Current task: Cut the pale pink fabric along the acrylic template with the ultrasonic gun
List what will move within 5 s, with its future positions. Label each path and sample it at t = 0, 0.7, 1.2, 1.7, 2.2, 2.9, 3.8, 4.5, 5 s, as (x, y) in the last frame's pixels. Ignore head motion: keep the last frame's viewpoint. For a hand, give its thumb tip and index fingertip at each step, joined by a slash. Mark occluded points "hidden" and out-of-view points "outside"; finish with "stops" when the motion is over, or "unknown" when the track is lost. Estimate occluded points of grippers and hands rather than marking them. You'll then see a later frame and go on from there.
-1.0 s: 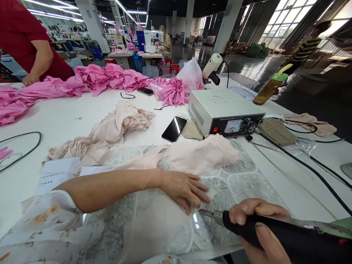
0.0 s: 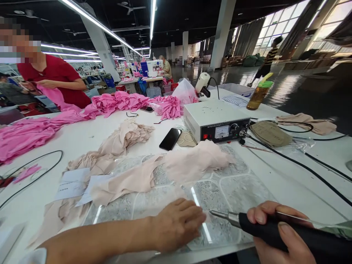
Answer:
black ultrasonic gun with metal tip: (278, 225) (270, 219) (264, 215) (262, 213) (268, 217) (252, 203) (250, 201) (246, 200) (242, 197)
thin pale pink fabric piece: (165, 209) (181, 232) (181, 233) (182, 231) (183, 234) (180, 231) (180, 229) (179, 228) (178, 227)
left hand: (202, 237)/(205, 223) (170, 240)/(179, 225) (170, 239)/(178, 225) (171, 237)/(178, 223) (170, 234)/(177, 223) (172, 215)/(173, 221) (173, 215)/(174, 221) (173, 215)/(176, 219) (173, 215)/(176, 219)

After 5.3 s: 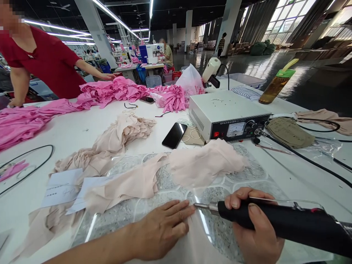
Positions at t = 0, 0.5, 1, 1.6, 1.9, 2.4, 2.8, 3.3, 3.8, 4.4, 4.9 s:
black ultrasonic gun with metal tip: (281, 221) (277, 216) (303, 234) (308, 238) (300, 232) (293, 229) (294, 230) (291, 229) (306, 244) (304, 245) outside
thin pale pink fabric piece: (187, 245) (187, 245) (190, 247) (193, 252) (194, 250) (193, 253) (194, 254) (193, 255) (191, 258) (192, 259) (197, 259)
left hand: (180, 231)/(183, 234) (180, 230)/(182, 233) (181, 227)/(192, 221) (185, 233)/(200, 228) (184, 231)/(199, 227) (189, 237)/(202, 231) (191, 238)/(202, 233) (193, 244)/(203, 236) (193, 244)/(203, 238) stops
right hand: (250, 201)/(251, 201) (246, 198)/(248, 200) (266, 211)/(267, 209) (268, 215)/(268, 212) (258, 208)/(258, 204) (254, 205)/(256, 204) (253, 204)/(256, 203) (252, 204)/(255, 203) (269, 218)/(272, 215) (261, 218)/(268, 220) (295, 236)/(292, 235)

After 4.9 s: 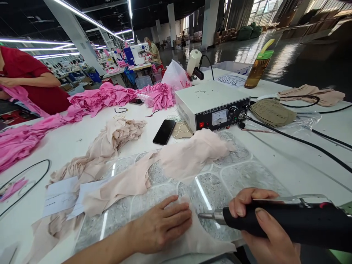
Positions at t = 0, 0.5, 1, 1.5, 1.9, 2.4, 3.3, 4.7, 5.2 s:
black ultrasonic gun with metal tip: (286, 223) (279, 220) (278, 219) (281, 221) (282, 220) (281, 219) (278, 220) (279, 225) (274, 223)
thin pale pink fabric piece: (186, 241) (186, 242) (185, 242) (186, 244) (187, 244) (187, 241) (185, 244) (181, 250) (180, 249)
right hand: (255, 204)/(255, 204) (252, 203)/(251, 202) (250, 203)/(251, 202) (252, 203)/(253, 203) (253, 202)/(254, 203) (254, 205)/(252, 203) (254, 206)/(253, 204) (260, 211)/(257, 207) (256, 212)/(257, 208)

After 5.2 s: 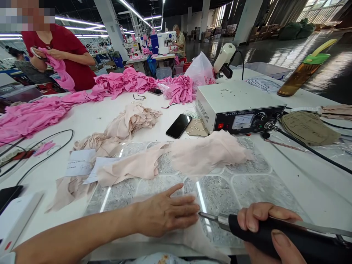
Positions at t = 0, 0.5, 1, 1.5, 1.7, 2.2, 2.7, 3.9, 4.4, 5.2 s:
black ultrasonic gun with metal tip: (294, 241) (292, 245) (306, 252) (316, 254) (314, 252) (306, 246) (307, 246) (303, 249) (307, 252) outside
thin pale pink fabric piece: (179, 235) (178, 235) (176, 227) (176, 217) (176, 217) (175, 213) (176, 213) (174, 211) (174, 208) (170, 207)
left hand: (184, 220)/(195, 219) (185, 221)/(197, 220) (180, 209)/(195, 211) (184, 227)/(197, 220) (184, 226)/(197, 221) (186, 229)/(197, 222) (186, 232)/(199, 229) (189, 232)/(200, 228) (188, 228)/(198, 226) (187, 240)/(196, 233)
right hand: (274, 225)/(275, 221) (264, 224)/(271, 225) (285, 232)/(282, 227) (286, 229)/(285, 226) (283, 226)/(280, 223) (278, 223)/(278, 219) (280, 222)/(277, 218) (276, 228)/(275, 226) (272, 228)/(275, 226) (300, 258)/(292, 248)

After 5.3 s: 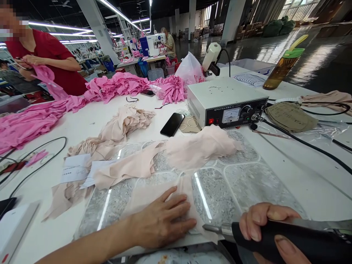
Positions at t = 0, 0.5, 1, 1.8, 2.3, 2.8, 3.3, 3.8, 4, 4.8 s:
black ultrasonic gun with metal tip: (297, 242) (308, 251) (309, 253) (315, 255) (293, 245) (281, 242) (270, 237) (255, 227) (254, 224) (251, 219)
thin pale pink fabric piece: (168, 202) (167, 199) (165, 200) (165, 198) (164, 200) (163, 199) (163, 201) (162, 201) stops
left hand: (185, 233)/(193, 223) (187, 230)/(195, 226) (196, 239)/(203, 226) (196, 233)/(205, 224) (194, 227)/(204, 225) (195, 230)/(204, 224) (197, 237)/(203, 224) (198, 245)/(203, 225) (199, 247)/(203, 225) (201, 261)/(203, 225)
right hand: (279, 229)/(273, 220) (292, 238)/(283, 226) (295, 240)/(286, 227) (299, 240)/(290, 228) (283, 234)/(279, 226) (271, 232)/(275, 230) (260, 225)/(265, 224) (246, 220)/(254, 222) (249, 218)/(256, 216) (236, 214)/(248, 212)

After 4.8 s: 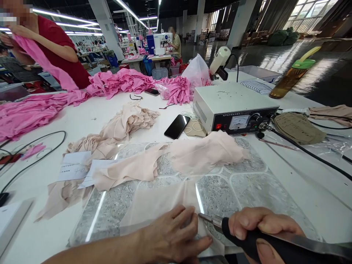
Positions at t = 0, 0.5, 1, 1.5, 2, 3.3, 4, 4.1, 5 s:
black ultrasonic gun with metal tip: (286, 249) (321, 244) (310, 236) (311, 250) stops
thin pale pink fabric piece: (164, 205) (180, 213) (166, 214) (164, 215) (161, 216) (157, 217) stops
left hand: outside/(208, 236) (186, 199)/(195, 200) (193, 194)/(193, 197) (191, 194)/(189, 199) (192, 198)/(188, 201) (190, 200)/(188, 204) (189, 199)/(186, 202) (188, 199)/(185, 202) (186, 200)/(186, 206)
right hand: (255, 234)/(269, 233) (280, 213)/(287, 215) (273, 220)/(275, 198) (216, 230)/(208, 218) (193, 200)/(193, 210) (194, 204)/(197, 208) (191, 198)/(193, 207) (191, 198)/(193, 207) (194, 205)/(197, 210)

